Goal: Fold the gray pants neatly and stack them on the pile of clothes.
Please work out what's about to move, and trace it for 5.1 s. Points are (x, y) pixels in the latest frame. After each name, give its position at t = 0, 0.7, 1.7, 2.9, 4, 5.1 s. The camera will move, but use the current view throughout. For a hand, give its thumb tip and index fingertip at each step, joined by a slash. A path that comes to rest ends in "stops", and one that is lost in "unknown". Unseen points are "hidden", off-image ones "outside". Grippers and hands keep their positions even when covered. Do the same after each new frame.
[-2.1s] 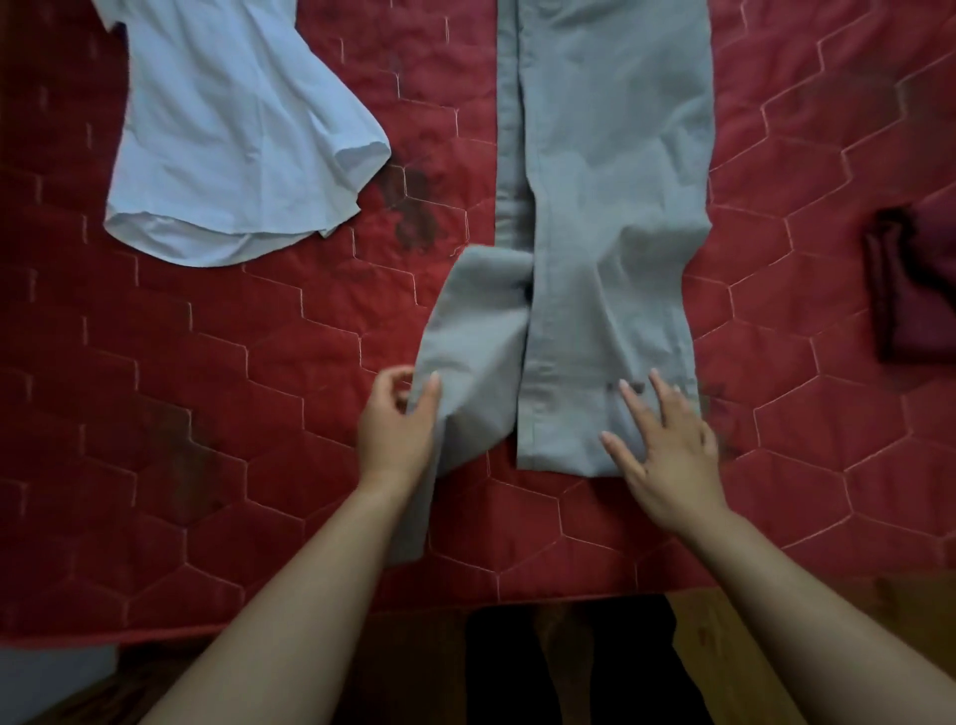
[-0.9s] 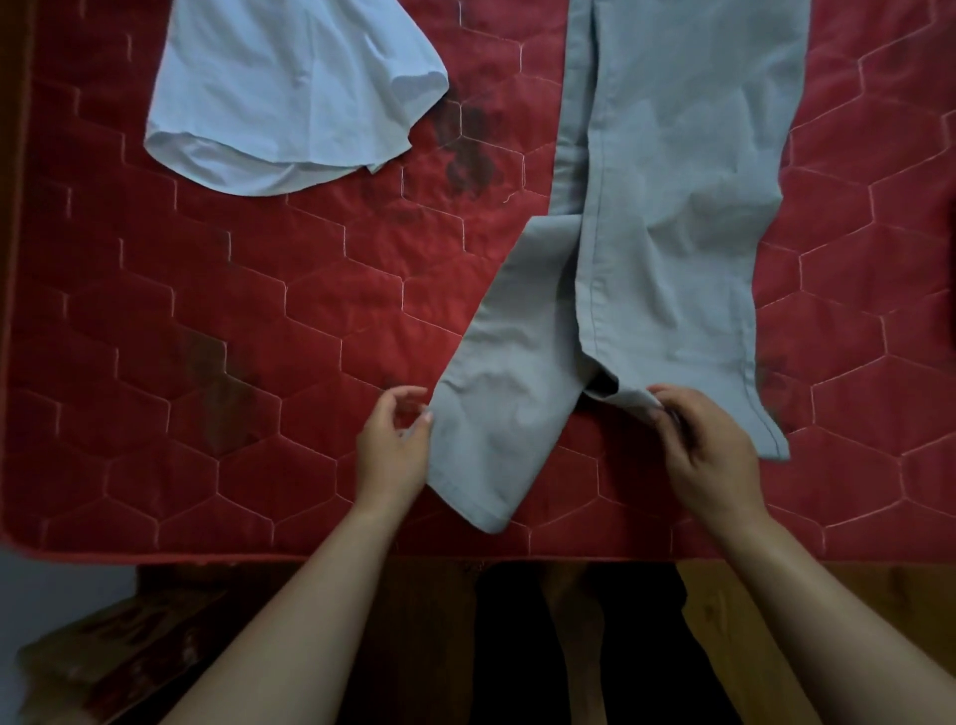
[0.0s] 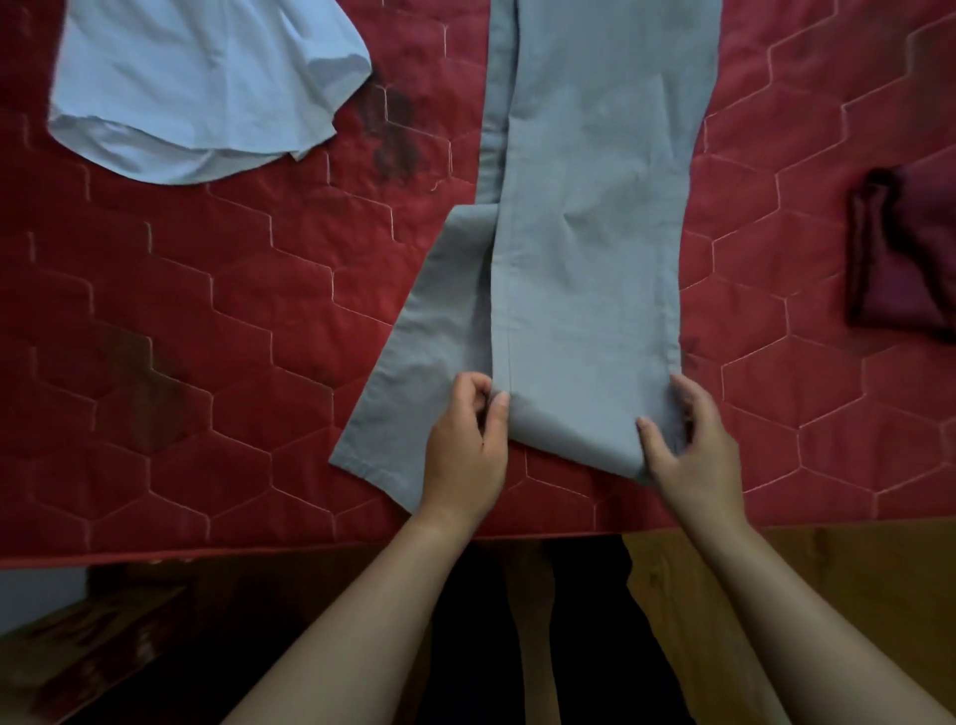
gray pants: (590, 202) (529, 244) (592, 252) (588, 329) (589, 277) (597, 159)
left hand: (502, 392)/(500, 402) (404, 357)/(379, 328) (535, 314)/(520, 318) (509, 487)/(491, 449) (509, 358)/(501, 348) (501, 183)/(502, 196)
right hand: (640, 418)/(669, 372) (528, 384)/(588, 345) (645, 334)/(690, 293) (633, 509)/(666, 462) (636, 353)/(679, 310) (665, 191)/(698, 143)

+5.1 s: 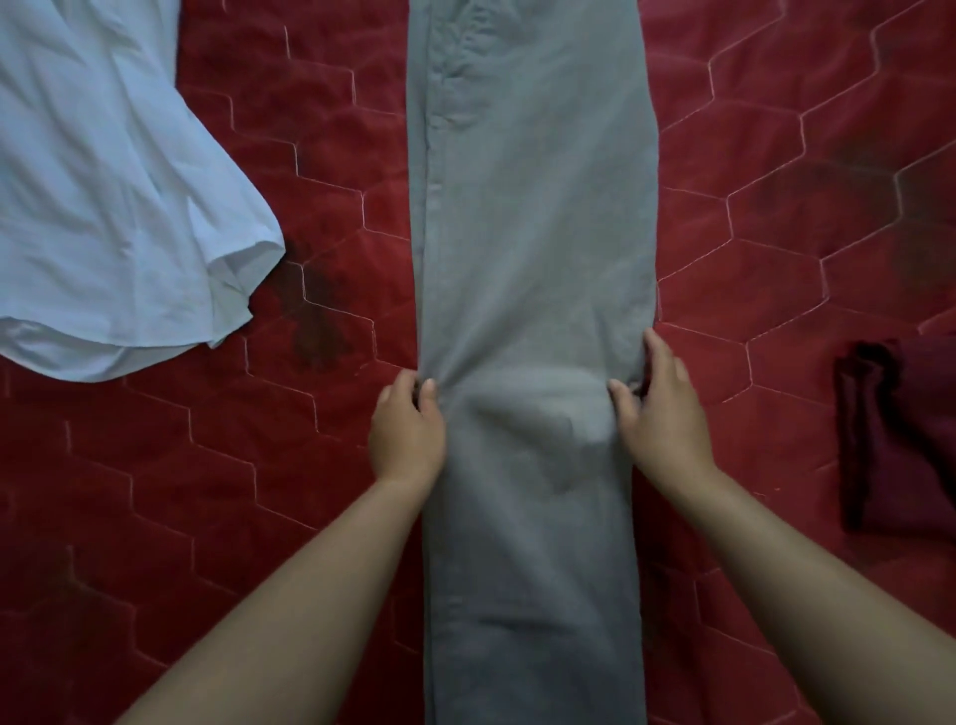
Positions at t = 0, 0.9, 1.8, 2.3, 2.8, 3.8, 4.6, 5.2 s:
gray pants: (532, 344) (535, 327) (534, 212) (536, 276) (541, 376) (525, 347) (527, 365) (512, 385)
left hand: (423, 378)/(427, 388) (432, 318)/(421, 309) (465, 263)/(409, 214) (468, 339)/(435, 294) (464, 540)/(443, 522) (446, 450)/(419, 428) (454, 501)/(390, 434) (400, 517)/(376, 478)
right hand: (613, 376)/(647, 320) (610, 322)/(665, 272) (603, 247)/(687, 173) (620, 351)/(662, 302) (644, 536)/(664, 517) (619, 453)/(654, 420) (595, 491)/(640, 451) (612, 507)/(616, 502)

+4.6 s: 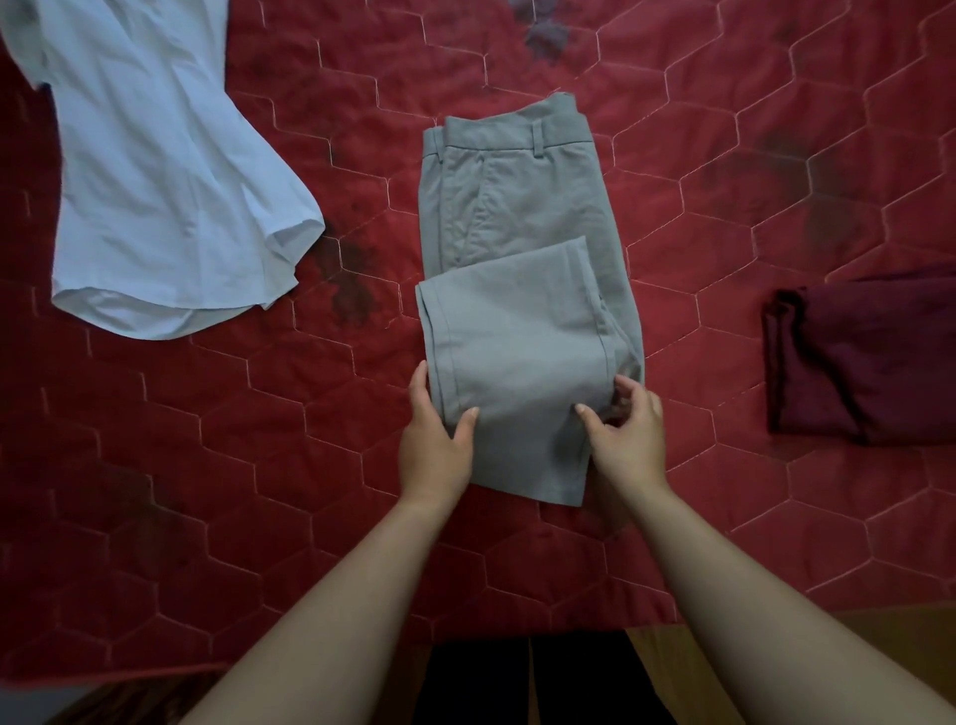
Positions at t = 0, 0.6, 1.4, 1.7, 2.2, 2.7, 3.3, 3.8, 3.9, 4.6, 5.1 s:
gray pants: (526, 306) (518, 310) (519, 271) (517, 267) (526, 277) (528, 279) (529, 271) (535, 294) (535, 271) (540, 269) (540, 264)
left hand: (474, 406)/(425, 358) (441, 403)/(424, 376) (454, 311)/(426, 294) (443, 310)/(431, 313) (469, 350)/(456, 352) (464, 406)/(455, 375) (476, 423)/(485, 397) (467, 311)/(453, 292) (464, 241)/(445, 222) (484, 215)/(462, 167) (535, 267)/(531, 222)
right hand: (579, 403)/(612, 374) (590, 400)/(592, 395) (573, 283)/(593, 257) (579, 273)/(593, 265) (603, 332)/(621, 349) (605, 383)/(652, 350) (599, 400)/(587, 387) (627, 306)/(630, 282) (602, 227)/(602, 197) (616, 205)/(625, 181) (631, 299)/(641, 294)

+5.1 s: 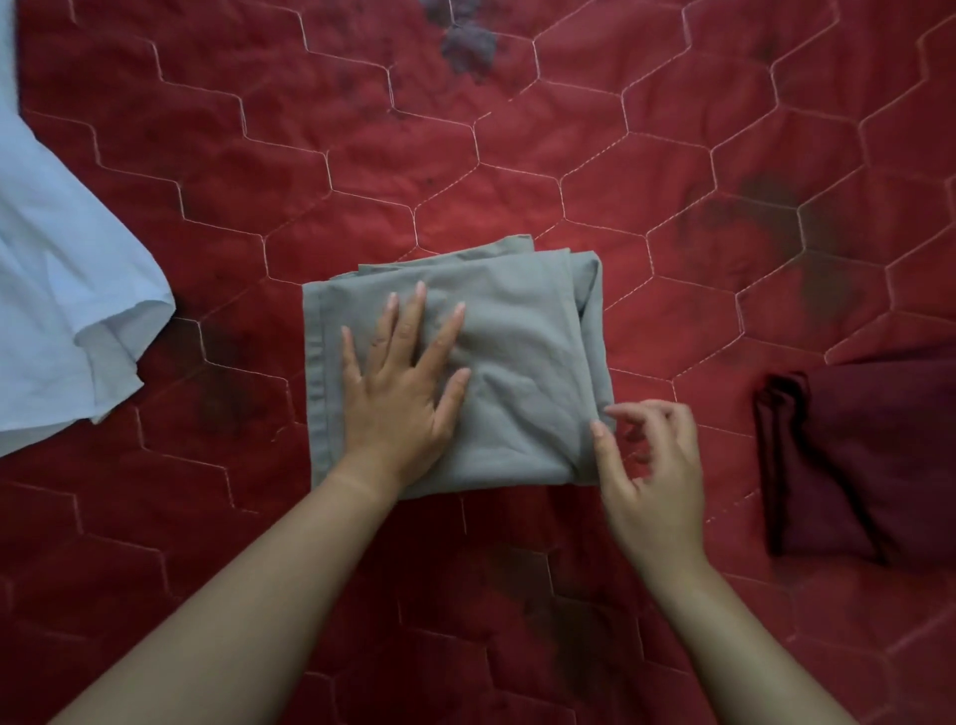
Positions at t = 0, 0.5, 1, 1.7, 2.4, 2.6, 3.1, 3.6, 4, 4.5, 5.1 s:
gray pants: (471, 366) (468, 376) (471, 373) (451, 377) (566, 562) outside outside outside outside outside outside
left hand: (464, 369)/(457, 304) (454, 399)/(435, 335) (432, 346)/(423, 289) (399, 339)/(330, 281) (500, 463)/(418, 374) (662, 587)/(591, 462) outside outside outside outside outside
right hand: (595, 420)/(607, 406) (601, 417)/(601, 429) (518, 331)/(532, 272) (502, 333)/(541, 266) (671, 485)/(717, 422) (890, 628)/outside outside outside outside outside outside

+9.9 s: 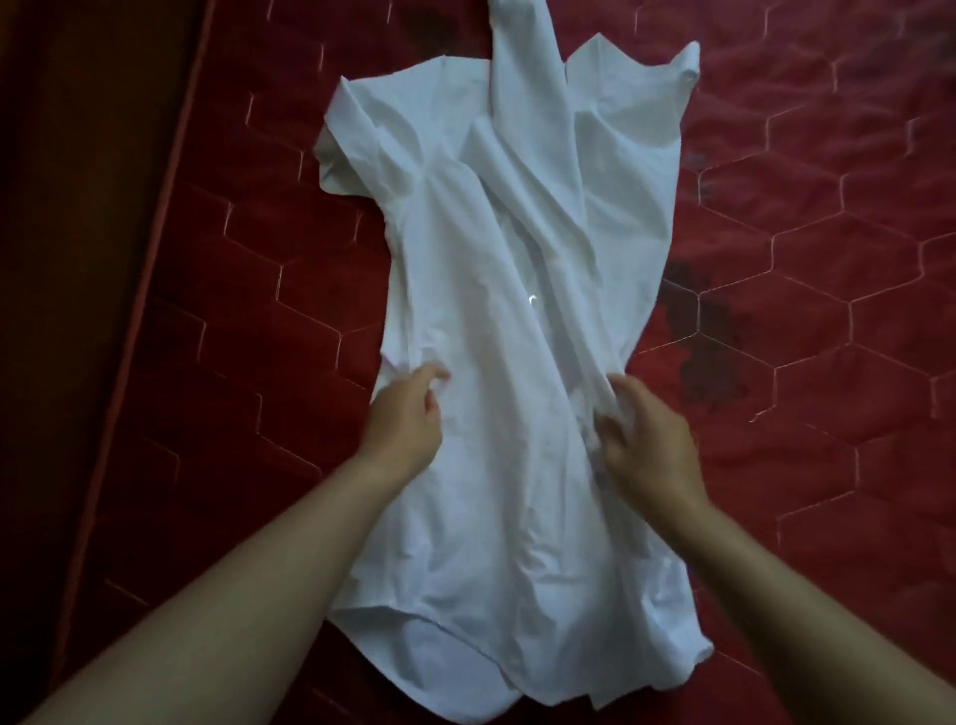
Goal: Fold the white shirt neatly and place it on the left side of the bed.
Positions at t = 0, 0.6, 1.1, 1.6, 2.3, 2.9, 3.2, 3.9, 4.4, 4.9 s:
white shirt: (515, 366) (522, 343) (547, 366) (565, 355) (559, 368) (562, 330) (785, 245) hidden hidden hidden
left hand: (427, 397)/(448, 371) (492, 254)/(483, 233) (481, 367)/(486, 367) (556, 169)/(546, 137) (519, 195)/(496, 211) (494, 127)/(475, 131) unknown
right hand: (599, 421)/(595, 381) (602, 228)/(595, 193) (637, 242)/(663, 196) (833, 182)/(829, 162) (708, 185)/(734, 160) (683, 121)/(684, 124) unknown

